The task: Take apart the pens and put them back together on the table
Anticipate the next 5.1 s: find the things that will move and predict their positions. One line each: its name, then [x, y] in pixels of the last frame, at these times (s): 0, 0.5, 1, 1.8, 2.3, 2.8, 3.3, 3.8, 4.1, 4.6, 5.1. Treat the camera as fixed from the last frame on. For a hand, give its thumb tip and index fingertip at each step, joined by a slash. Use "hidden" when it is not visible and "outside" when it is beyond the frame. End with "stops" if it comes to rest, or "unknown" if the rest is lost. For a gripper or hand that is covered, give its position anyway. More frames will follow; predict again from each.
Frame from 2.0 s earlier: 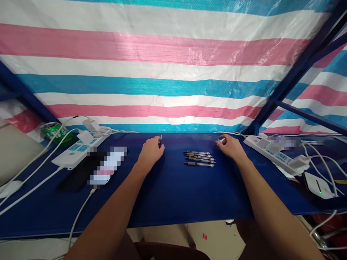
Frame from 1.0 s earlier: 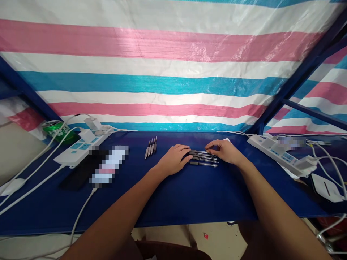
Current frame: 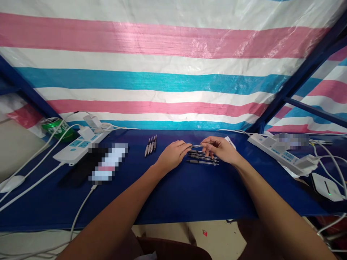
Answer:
black gel pen: [195, 147] [196, 148] [187, 144] [168, 144] [157, 144] stops
black gel pen: [200, 154] [200, 154] [200, 154] [200, 154] [200, 154] [198, 152] [194, 148] stops
clear pen barrel: hidden hidden [209, 141] [224, 143] hidden hidden hidden hidden hidden hidden hidden
left hand: [190, 149]/[193, 147] [190, 151]/[194, 149] [183, 146]/[186, 144] [172, 143]/[171, 138] [186, 151]/[186, 149] [189, 152]/[194, 151] [191, 151]/[192, 150] [191, 151]/[193, 151] [191, 151]/[193, 151] [191, 151]/[193, 154] [191, 151]/[192, 156]
right hand: [203, 146]/[201, 144] [202, 148]/[199, 143] [210, 144]/[211, 140] [223, 138]/[224, 139] [222, 144]/[221, 143] [207, 152]/[204, 151] [201, 147]/[202, 153] [200, 150]/[199, 148] [200, 152]/[198, 149] [200, 150]/[201, 151] [201, 150]/[201, 147]

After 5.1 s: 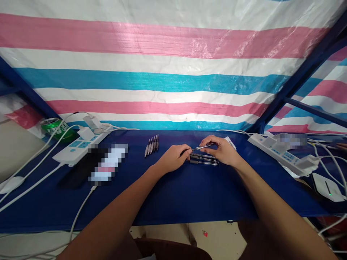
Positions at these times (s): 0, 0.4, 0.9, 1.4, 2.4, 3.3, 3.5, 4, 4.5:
black gel pen: [195, 149] [183, 143] [171, 144] [160, 144] stops
black gel pen: [202, 156] [202, 156] [202, 156] [202, 155] [197, 147] [195, 149] [195, 150] [192, 147] [170, 139]
clear pen barrel: hidden [217, 140] [224, 141] hidden hidden hidden hidden hidden hidden
clear pen barrel: hidden hidden hidden hidden hidden hidden hidden [209, 145] [215, 138]
left hand: [191, 151]/[192, 156] [181, 146]/[181, 146] [177, 143]/[175, 138] [196, 159]/[201, 158] [192, 150]/[195, 149] [192, 150]/[191, 156] [192, 150]/[192, 156] [189, 149]/[190, 150] [173, 145]/[170, 140]
right hand: [202, 150]/[202, 147] [212, 141]/[215, 139] [224, 140]/[226, 138] [210, 147]/[209, 148] [203, 149]/[201, 148] [202, 151]/[201, 147] [200, 153]/[197, 148] [206, 148]/[206, 144] [211, 140]/[209, 136]

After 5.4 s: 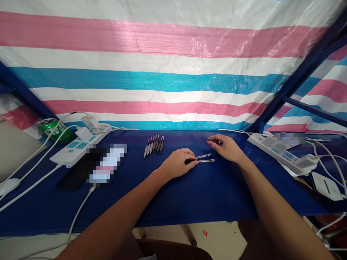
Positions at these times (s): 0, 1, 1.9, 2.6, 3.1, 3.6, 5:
black gel pen: [198, 157] [195, 150] [187, 145] [176, 146] [165, 146] stops
black gel pen: [202, 162] [202, 162] [202, 162] [202, 162] [200, 161] [195, 151] [192, 149]
clear pen barrel: hidden hidden [207, 142] [217, 141] hidden hidden hidden
left hand: [197, 163]/[199, 163] [193, 152]/[195, 151] [186, 149]/[187, 147] [172, 143]/[171, 137] [195, 162]/[200, 159] [192, 154]/[195, 151] [190, 148]/[193, 151]
right hand: [209, 143]/[206, 142] [202, 151]/[202, 150] [204, 145]/[205, 142] [214, 142]/[216, 138] [215, 143]/[213, 140] [203, 146]/[202, 151] [206, 148]/[206, 144]

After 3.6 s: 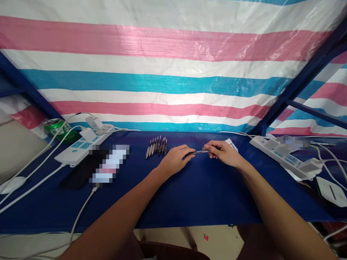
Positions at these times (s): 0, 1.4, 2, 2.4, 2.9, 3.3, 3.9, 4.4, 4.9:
black gel pen: [197, 152] [194, 151] [182, 142] [171, 143] hidden hidden hidden hidden hidden
white gel pen: [147, 152] [147, 152] [147, 152] [147, 152] [152, 141] [151, 143] [168, 132] [189, 142] [187, 142]
white pen barrel: hidden hidden hidden hidden [233, 145] [232, 143] [212, 136] [205, 140] [206, 141]
clear pen barrel: hidden [208, 146] [215, 139] [214, 147] [214, 148] [214, 148] [214, 148] hidden hidden
left hand: [194, 155]/[197, 153] [192, 149]/[195, 153] [182, 149]/[180, 144] [175, 145]/[173, 140] [152, 143]/[146, 140] [150, 150]/[145, 146] [167, 139]/[166, 135] [181, 143]/[187, 143] [181, 143]/[186, 143]
right hand: [205, 147]/[204, 153] [209, 150]/[208, 146] [213, 142]/[214, 138] [212, 145]/[214, 140] [235, 143]/[236, 144] [235, 146]/[236, 144] [214, 141]/[213, 138] [210, 143]/[207, 141] [212, 143]/[209, 141]

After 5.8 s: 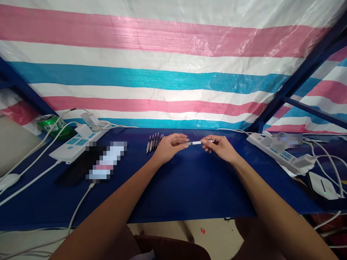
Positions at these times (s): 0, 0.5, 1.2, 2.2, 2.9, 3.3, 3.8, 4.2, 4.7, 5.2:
white gel pen: [148, 146] [148, 146] [148, 146] [148, 146] [148, 146] [148, 146] [148, 146] [148, 146] [141, 150] [136, 154]
white pen barrel: [198, 142] [200, 142] [198, 143] [198, 143] [201, 141] [204, 142] [193, 143] [191, 140] stops
left hand: [190, 147]/[187, 138] [191, 146]/[188, 135] [189, 143]/[189, 140] [190, 146]/[189, 139] [188, 144]/[185, 131] [189, 143]/[185, 132] [177, 132]/[176, 125] [145, 120]/[146, 118] [149, 141]/[145, 139] [147, 146]/[145, 141]
right hand: [203, 142]/[201, 144] [204, 140]/[203, 144] [204, 142]/[201, 142] [203, 142]/[201, 142] [207, 136]/[199, 139] [209, 131]/[200, 129] [193, 143]/[191, 142] [202, 129]/[201, 128] [227, 137]/[234, 136] [227, 139]/[227, 139]

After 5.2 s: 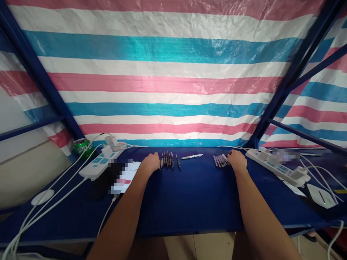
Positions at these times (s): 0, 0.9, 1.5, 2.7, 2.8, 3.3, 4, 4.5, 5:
white gel pen: [159, 165] [179, 149] [186, 156] [187, 160] [187, 160] [187, 157] [187, 157] [187, 155] [185, 154]
white pen barrel: [229, 155] [197, 149] [196, 156] [193, 160] [192, 160] [191, 157] stops
left hand: [159, 162]/[157, 159] [177, 152]/[181, 149] [183, 156]/[188, 156] [189, 159]/[185, 156] [188, 159]/[185, 155] [187, 156]/[186, 157] [188, 156]/[185, 151] stops
right hand: [229, 155]/[229, 155] [196, 151]/[192, 148] [193, 156]/[192, 154] [190, 162]/[190, 159] [189, 162]/[190, 160] [191, 158]/[190, 158] [191, 157]/[190, 158] [191, 158]/[191, 156] [190, 160]/[190, 157]

